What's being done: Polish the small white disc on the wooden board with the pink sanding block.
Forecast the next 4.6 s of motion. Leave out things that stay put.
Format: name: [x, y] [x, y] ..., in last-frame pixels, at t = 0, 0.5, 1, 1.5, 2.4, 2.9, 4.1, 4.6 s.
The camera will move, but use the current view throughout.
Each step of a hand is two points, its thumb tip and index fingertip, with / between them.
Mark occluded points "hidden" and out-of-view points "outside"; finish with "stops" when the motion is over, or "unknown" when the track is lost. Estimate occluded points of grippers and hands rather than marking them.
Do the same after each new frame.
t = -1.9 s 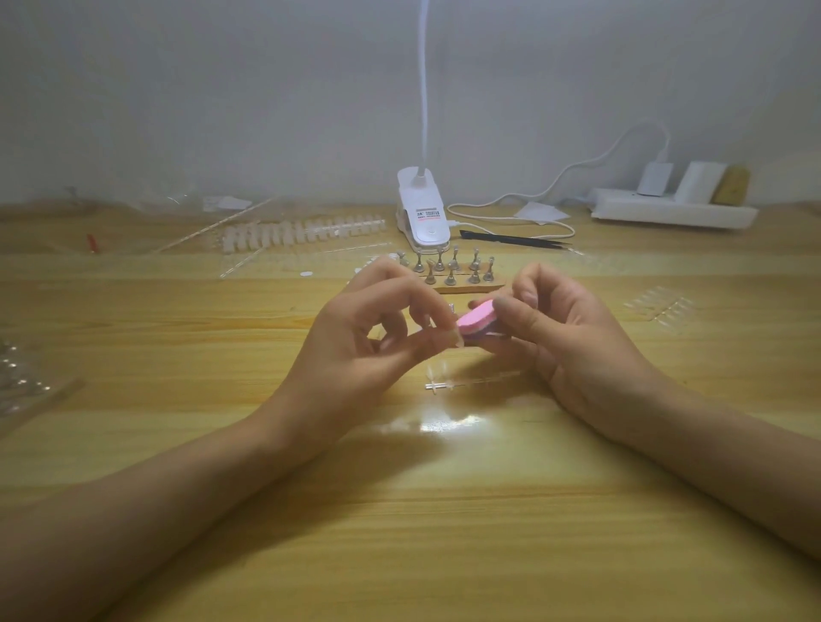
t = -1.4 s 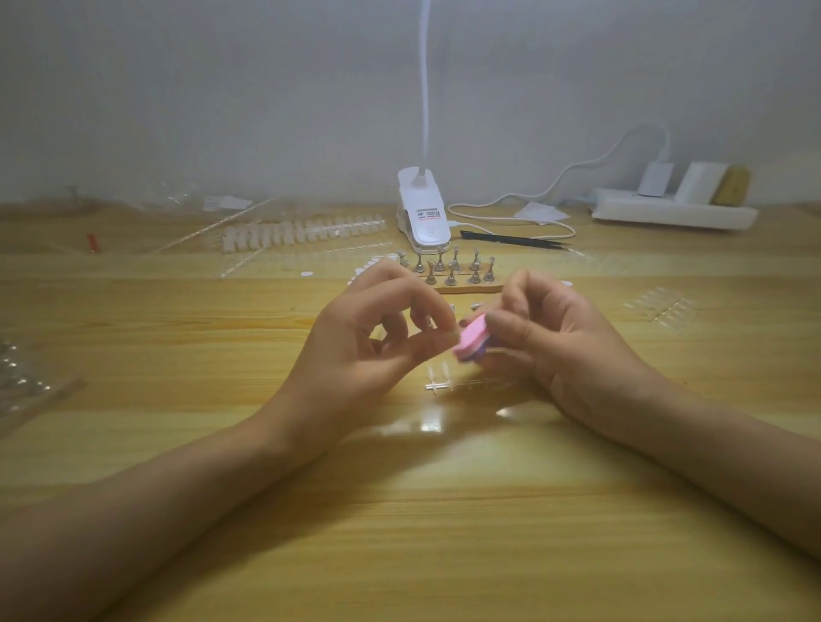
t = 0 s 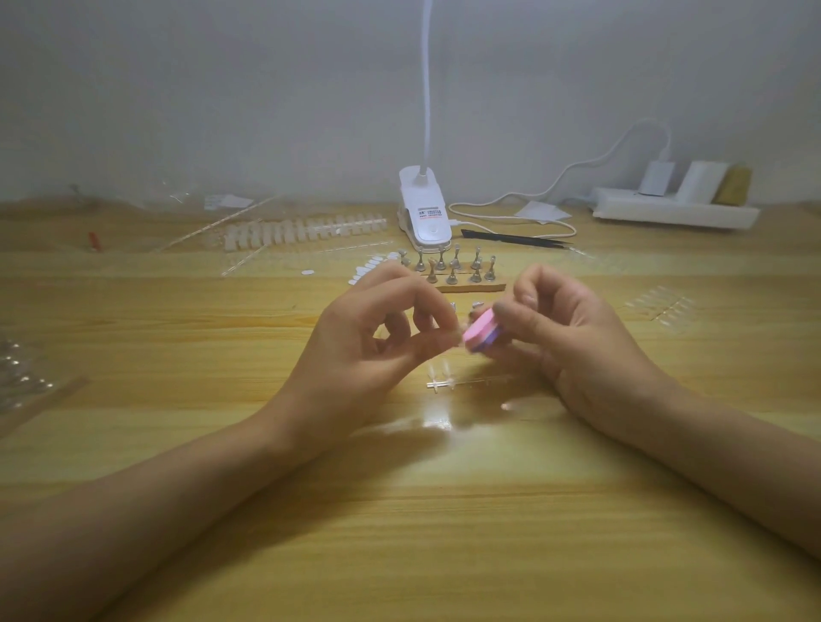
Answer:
pink sanding block: [482, 330] [469, 350] [464, 357] [476, 336] [470, 338] [470, 342] [552, 294] hidden
clear false nail tip: [460, 337] [457, 337] [456, 340] [458, 340] [454, 337] [454, 338] [440, 320] [463, 309]
left hand: [467, 337]/[455, 338] [463, 339]/[452, 341] [463, 341]/[454, 341] [468, 341]/[457, 345] [465, 336]/[456, 336] [460, 332]/[452, 335] [452, 320]/[439, 326] [466, 306]/[447, 320]
right hand: [487, 313]/[523, 313] [480, 323]/[514, 320] [476, 323]/[510, 320] [488, 316]/[524, 319] [483, 315]/[518, 319] [482, 318]/[516, 319] [542, 291]/[556, 266] [470, 320]/[458, 296]

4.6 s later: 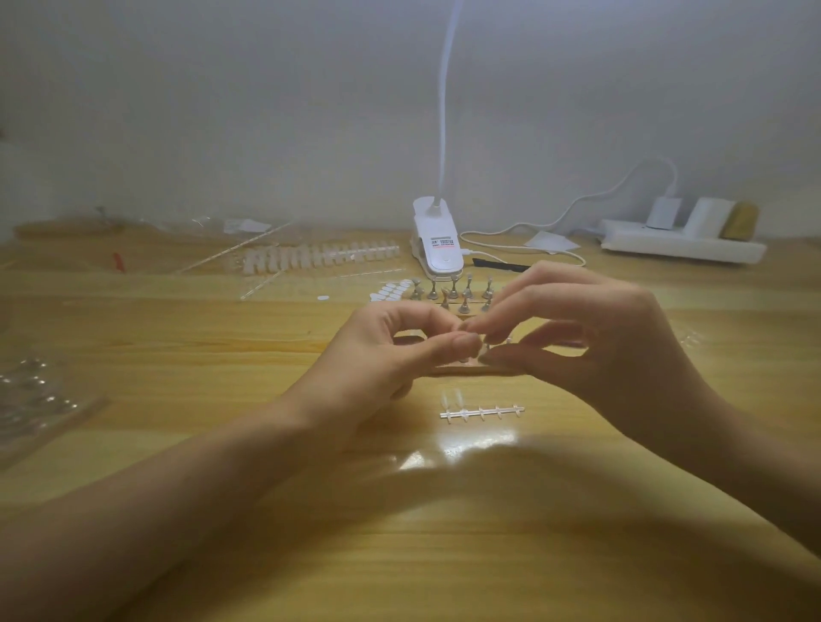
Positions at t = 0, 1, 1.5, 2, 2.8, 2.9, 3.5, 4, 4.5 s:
clear false nail tip: [482, 346] [464, 340] stops
clear false nail tip: [459, 399] [459, 399] [459, 399] [459, 399] hidden hidden hidden [461, 406] [468, 415]
left hand: [483, 341]/[464, 354] [468, 347]/[461, 295] [468, 347]/[457, 296] [470, 346]/[459, 299] [439, 328]/[431, 324] [466, 382]/[446, 363] [471, 419]/[456, 387] [463, 394]/[449, 406] [475, 408]/[452, 398]
right hand: [487, 355]/[475, 331] [460, 341]/[464, 333] [459, 348]/[462, 333] [484, 339]/[467, 339] [462, 436]/[450, 395] [463, 427]/[455, 392] [469, 415]/[482, 390] [468, 393]/[480, 402] [479, 380]/[490, 382]

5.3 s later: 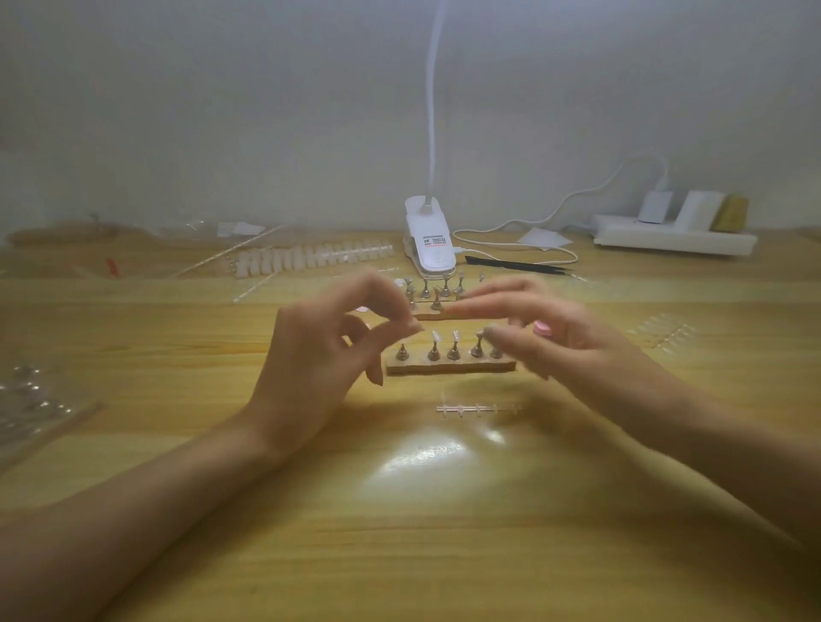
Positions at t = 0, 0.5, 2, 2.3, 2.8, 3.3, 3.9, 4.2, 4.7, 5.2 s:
pink sanding block: [545, 328] [556, 299] [482, 371] [489, 363] [483, 370] [485, 368] [479, 372] [480, 368] [483, 367] [487, 360]
clear false nail tip: [417, 321] [449, 364] [456, 368] [461, 369] [459, 368] [458, 368] [455, 364] [457, 362] [458, 370] [461, 369]
left hand: [420, 323]/[404, 321] [454, 351]/[433, 363] [465, 364]/[441, 373] [463, 367]/[438, 377] [460, 366]/[437, 376] [459, 366]/[438, 376] [459, 366]/[440, 374] [459, 364]/[443, 371] [461, 367]/[449, 374] [459, 368]/[449, 377]
right hand: [478, 331]/[448, 323] [533, 304]/[549, 287] [471, 371]/[487, 356] [478, 372]/[492, 352] [462, 381]/[489, 356] [472, 380]/[493, 355] [471, 383]/[492, 357] [466, 384]/[492, 356] [481, 360]/[492, 351] [481, 360]/[485, 350]

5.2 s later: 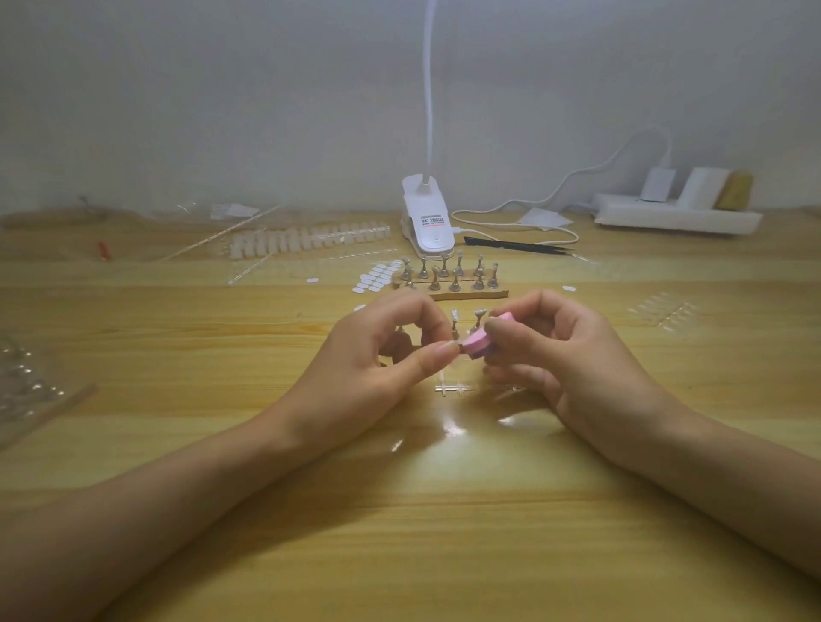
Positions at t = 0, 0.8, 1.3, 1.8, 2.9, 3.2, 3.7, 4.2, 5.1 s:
pink sanding block: [486, 336] [465, 386] [462, 382] [489, 333] [467, 380] [466, 374] [477, 355] [467, 364] [464, 385]
right hand: [480, 336]/[484, 328] [456, 370]/[476, 352] [459, 361]/[472, 353] [496, 326]/[499, 318] [462, 354]/[458, 305] [465, 349]/[456, 292] [477, 335]/[459, 289] [462, 344]/[457, 282] [464, 360]/[451, 285]

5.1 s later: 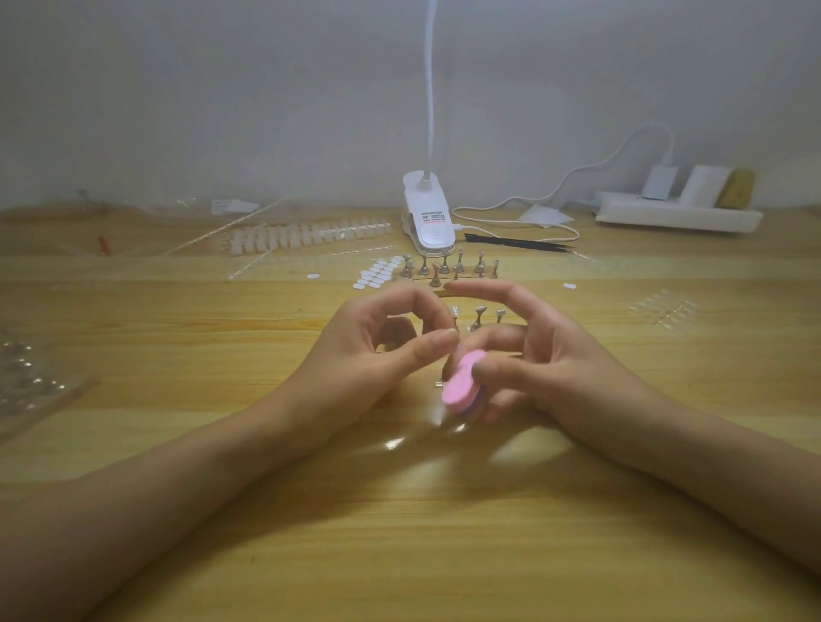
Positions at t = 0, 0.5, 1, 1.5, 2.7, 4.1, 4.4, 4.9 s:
pink sanding block: [464, 381] [460, 390] [468, 364] [471, 361] [483, 342] [489, 326] [492, 325] [497, 322]
left hand: [459, 331]/[447, 339] [460, 332]/[445, 341] [465, 336]/[448, 344] [459, 334]/[449, 341] [464, 343]/[455, 352] [458, 341]/[445, 346] [459, 341]/[447, 347] [468, 350]/[454, 355]
right hand: [465, 356]/[452, 281] [460, 366]/[441, 282] [470, 348]/[450, 283] [477, 343]/[462, 271] [484, 329]/[469, 273] [497, 316]/[497, 252] [501, 312]/[498, 253] [508, 303]/[504, 246]

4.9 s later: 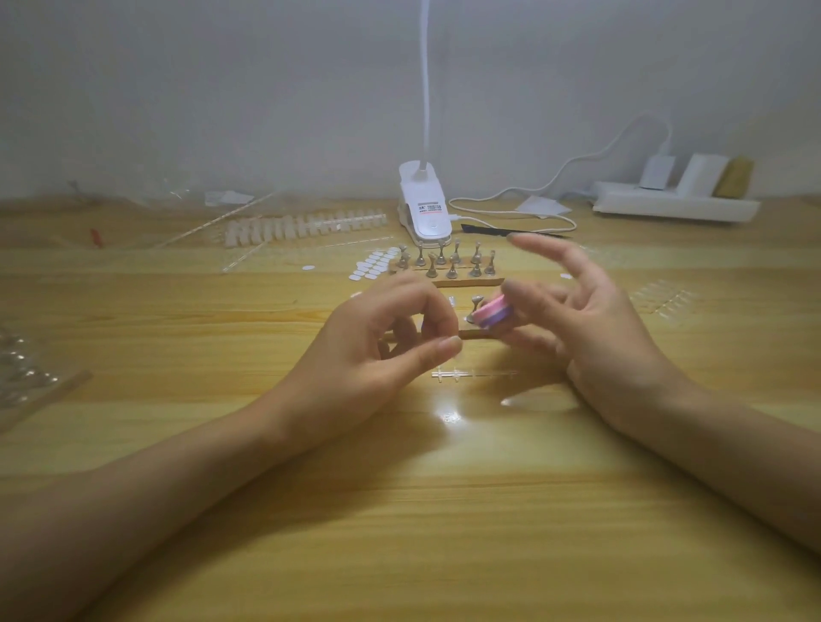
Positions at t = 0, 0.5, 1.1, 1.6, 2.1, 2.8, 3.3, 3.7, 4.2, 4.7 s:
pink sanding block: [493, 312] [471, 361] [468, 351] [468, 361] [482, 346] [545, 302] [549, 293] stops
clear false nail tip: [459, 345] [467, 347] [456, 333] [459, 340] [458, 338] [447, 328] [472, 306] [495, 260] [492, 292] [467, 301]
left hand: [464, 340]/[450, 345] [471, 344]/[457, 351] [462, 332]/[442, 341] [463, 339]/[446, 347] [463, 339]/[446, 345] [447, 319]/[438, 332] [482, 295]/[463, 315] [480, 322]/[486, 239] [491, 301]/[489, 239] [496, 299]/[476, 219]
right hand: [504, 291]/[501, 235] [467, 337]/[467, 245] [469, 331]/[470, 240] [472, 336]/[471, 247] [490, 318]/[488, 242] [531, 299]/[536, 249] [473, 314]/[470, 297] [499, 267]/[498, 257] [494, 298]/[490, 289] [475, 306]/[466, 299]

